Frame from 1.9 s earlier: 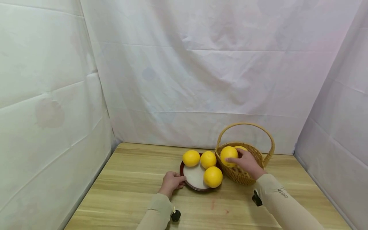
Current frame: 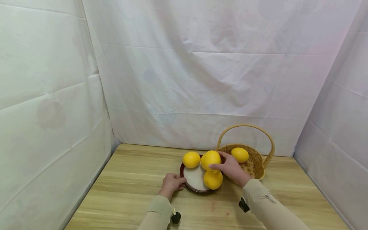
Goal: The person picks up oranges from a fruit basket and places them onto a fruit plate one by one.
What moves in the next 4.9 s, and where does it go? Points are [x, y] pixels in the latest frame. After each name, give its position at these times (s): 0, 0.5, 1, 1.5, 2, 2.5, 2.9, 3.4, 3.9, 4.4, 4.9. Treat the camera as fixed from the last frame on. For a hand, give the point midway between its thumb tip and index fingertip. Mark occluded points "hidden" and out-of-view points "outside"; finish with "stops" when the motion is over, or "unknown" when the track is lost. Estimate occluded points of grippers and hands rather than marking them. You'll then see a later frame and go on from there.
large yellow orange: [212, 161] [208, 162] [204, 164] [200, 167] [196, 169] [195, 170] [194, 172] stops
right hand: [213, 159] [209, 161] [204, 163] [199, 165] [196, 168] [194, 171] stops

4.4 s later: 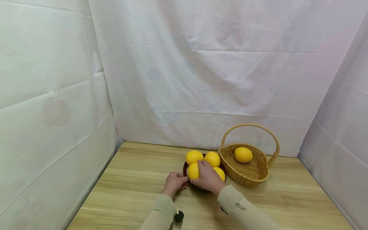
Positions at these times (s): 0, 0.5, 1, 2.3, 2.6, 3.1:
right hand: [195, 172] [195, 170] [195, 165] [209, 165] [213, 165] [219, 164]

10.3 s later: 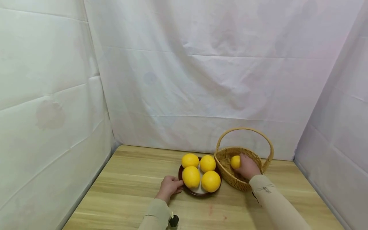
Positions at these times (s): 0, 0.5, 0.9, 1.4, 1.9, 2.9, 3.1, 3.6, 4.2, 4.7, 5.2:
yellow orange: [237, 162] [237, 164] [236, 165] [236, 164] [237, 163] [230, 162] [227, 162] [220, 162] [215, 162] [209, 163] [203, 162]
right hand: [238, 164] [237, 166] [236, 168] [235, 166] [237, 163] [231, 160] [227, 160] [221, 160] [215, 160] [208, 160] [202, 161]

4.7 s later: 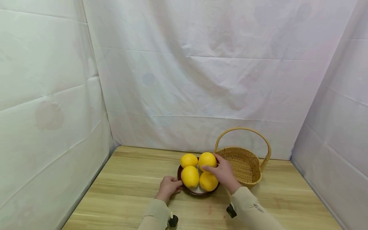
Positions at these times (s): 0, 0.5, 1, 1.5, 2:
yellow orange: [208, 162] [202, 162] [200, 162] stops
right hand: [207, 160] [201, 161] stops

